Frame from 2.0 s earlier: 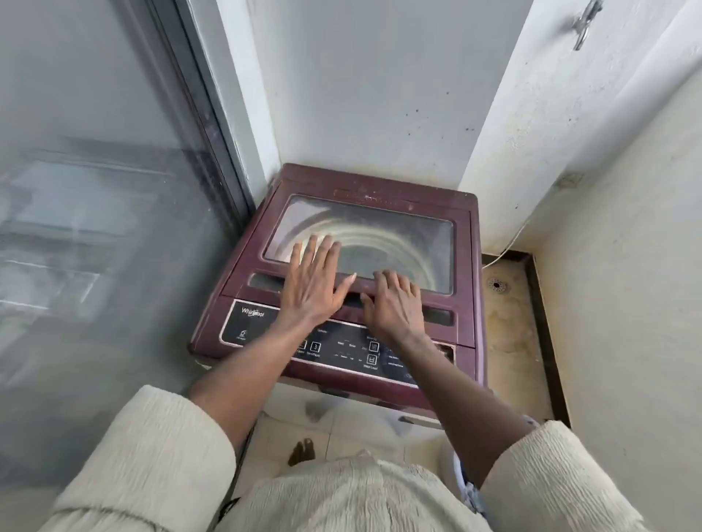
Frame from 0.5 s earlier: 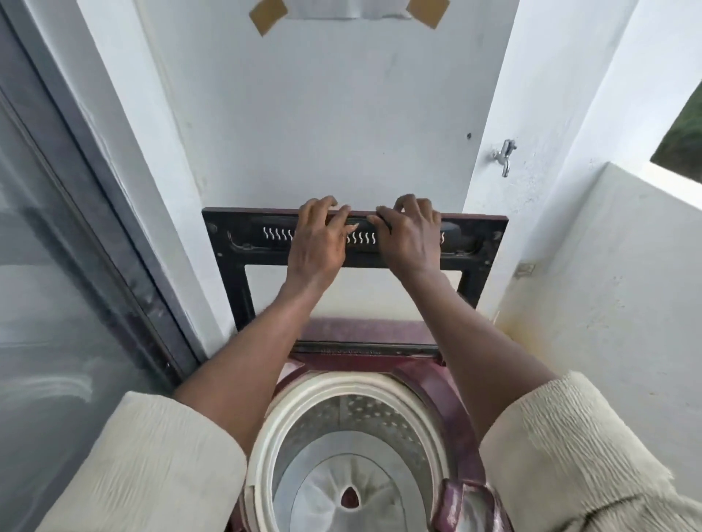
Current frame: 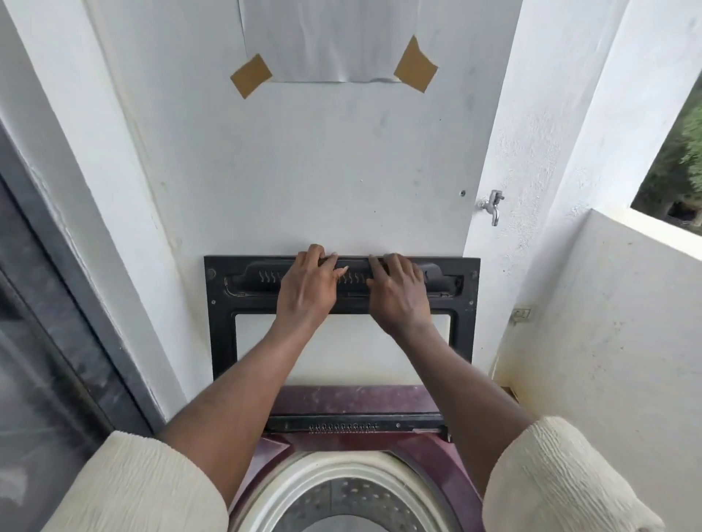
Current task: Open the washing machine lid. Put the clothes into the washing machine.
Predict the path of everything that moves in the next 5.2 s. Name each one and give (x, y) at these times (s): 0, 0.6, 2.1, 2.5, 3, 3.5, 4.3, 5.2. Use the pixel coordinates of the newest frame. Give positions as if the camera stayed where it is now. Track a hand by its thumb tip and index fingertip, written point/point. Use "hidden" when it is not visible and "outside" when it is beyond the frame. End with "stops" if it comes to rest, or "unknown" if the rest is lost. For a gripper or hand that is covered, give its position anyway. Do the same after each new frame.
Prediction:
bundle of light blue jeans and dark garment: hidden hidden outside outside outside outside (344, 440) outside
left hand: (337, 272)/(331, 259) (392, 367)/(374, 323) outside outside outside outside (357, 467)/(323, 400) outside
right hand: (373, 283)/(376, 261) (409, 347)/(424, 314) outside outside outside outside (357, 502)/(384, 396) (509, 510)/outside

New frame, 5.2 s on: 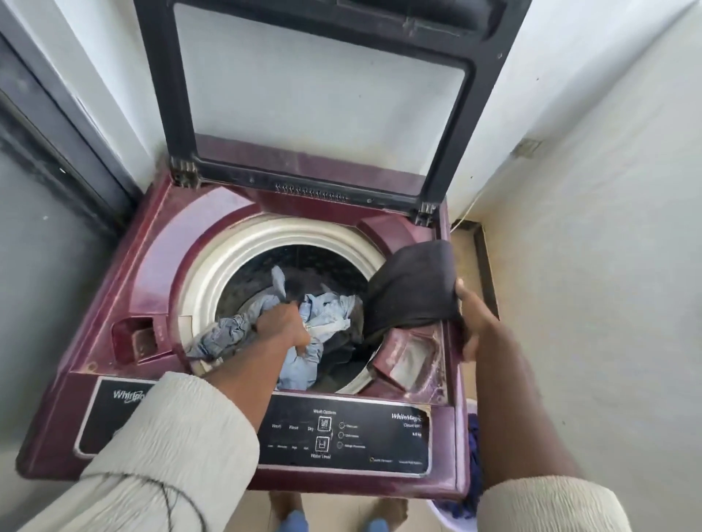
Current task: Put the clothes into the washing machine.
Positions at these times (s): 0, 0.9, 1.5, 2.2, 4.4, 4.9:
bundle of light blue jeans and dark garment: (318, 329) (289, 342) hidden hidden hidden (358, 363)
blue eyelet curtain: (469, 472) (469, 472) (469, 472) (475, 456) outside (533, 359)
left hand: (299, 350)/(292, 312) (262, 285)/(270, 278) (527, 257)/(525, 255) (469, 454)/(457, 443) (701, 482)/(658, 437) unknown
right hand: (453, 278)/(433, 315) (316, 341)/(324, 337) (519, 299)/(512, 295) (490, 473)/(507, 474) (686, 488)/outside unknown

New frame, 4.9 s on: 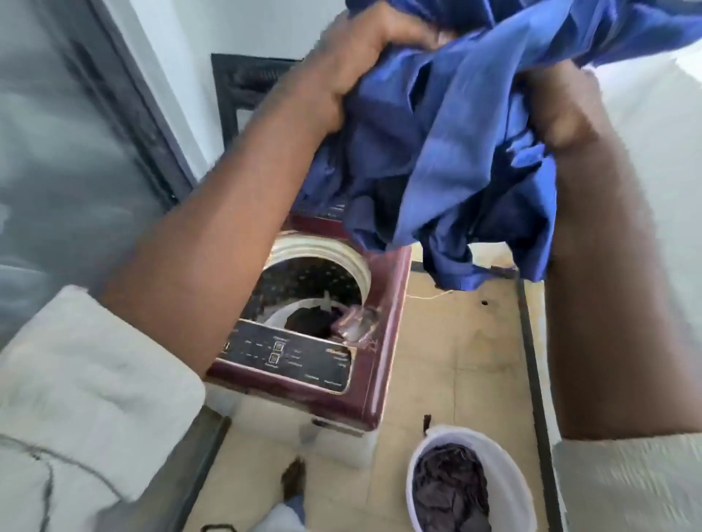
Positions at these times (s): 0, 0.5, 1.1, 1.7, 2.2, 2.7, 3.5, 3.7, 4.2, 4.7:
blue eyelet curtain: (424, 313) (292, 225) (290, 308) (300, 308) stops
brown satin curtain: (450, 488) (450, 488) (450, 488) (450, 488) (450, 488) (459, 489) (449, 501) (461, 505) (583, 400) (355, 118)

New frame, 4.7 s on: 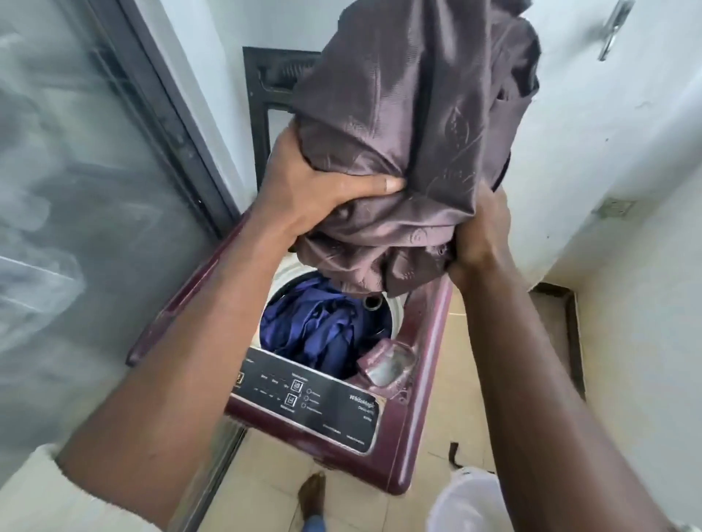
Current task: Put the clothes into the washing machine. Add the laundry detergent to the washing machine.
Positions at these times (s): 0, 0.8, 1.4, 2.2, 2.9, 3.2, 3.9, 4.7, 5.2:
brown satin curtain: (411, 143) (298, 297) (313, 328) (296, 322) stops
left hand: (399, 183)/(342, 130) (299, 310)/(298, 275) (301, 336)/(303, 324) (380, 251)/(388, 236) unknown
right hand: (444, 165)/(436, 159) (315, 306)/(337, 285) (324, 325)/(335, 320) (383, 251)/(407, 229) unknown

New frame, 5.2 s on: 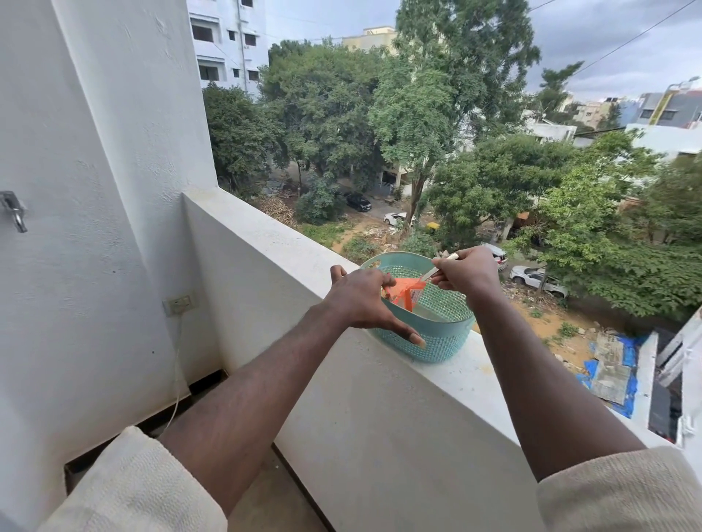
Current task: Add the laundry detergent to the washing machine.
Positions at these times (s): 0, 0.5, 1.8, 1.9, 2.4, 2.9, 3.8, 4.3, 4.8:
metal spoon: (434, 270) (446, 265) (57, 398) outside outside outside (395, 272) (420, 253) (414, 257)
left hand: (425, 334)/(393, 282) (420, 334)/(391, 264) outside outside outside outside (267, 309)/(285, 270) (373, 291)/(381, 265) (381, 290)/(381, 276)
right hand: (436, 264)/(440, 271) (468, 251)/(470, 258) (154, 335)/(155, 344) (61, 403)/(59, 414) outside outside (447, 245)/(448, 257) (431, 229)/(434, 234) (422, 229)/(421, 234)

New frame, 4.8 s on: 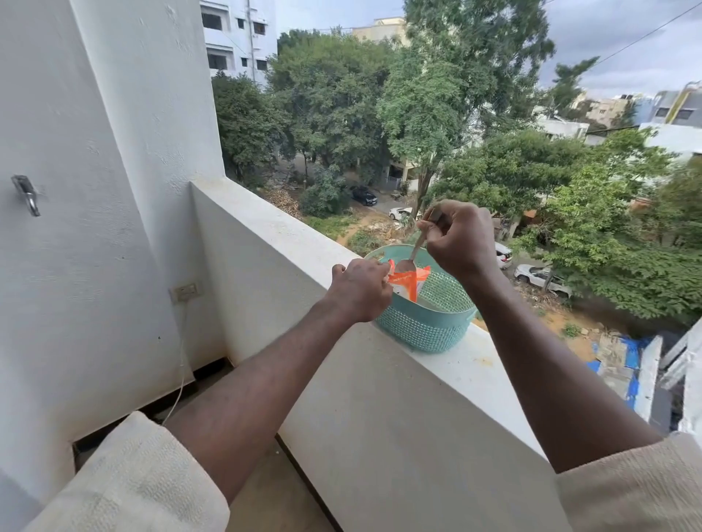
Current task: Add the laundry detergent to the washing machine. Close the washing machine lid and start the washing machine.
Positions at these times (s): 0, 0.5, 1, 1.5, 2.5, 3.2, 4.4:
metal spoon: (417, 248) (431, 256) (455, 263) (449, 271) hidden hidden hidden
orange detergent packet: (407, 282) (416, 286) (426, 288) (433, 293) hidden hidden hidden
left hand: (384, 281)/(384, 267) (385, 282)/(384, 263) (303, 298)/(307, 287) (301, 289)/(294, 257) outside outside outside
right hand: (426, 221)/(424, 226) (418, 253)/(427, 255) (428, 270)/(459, 263) (339, 274)/(373, 232) outside outside outside

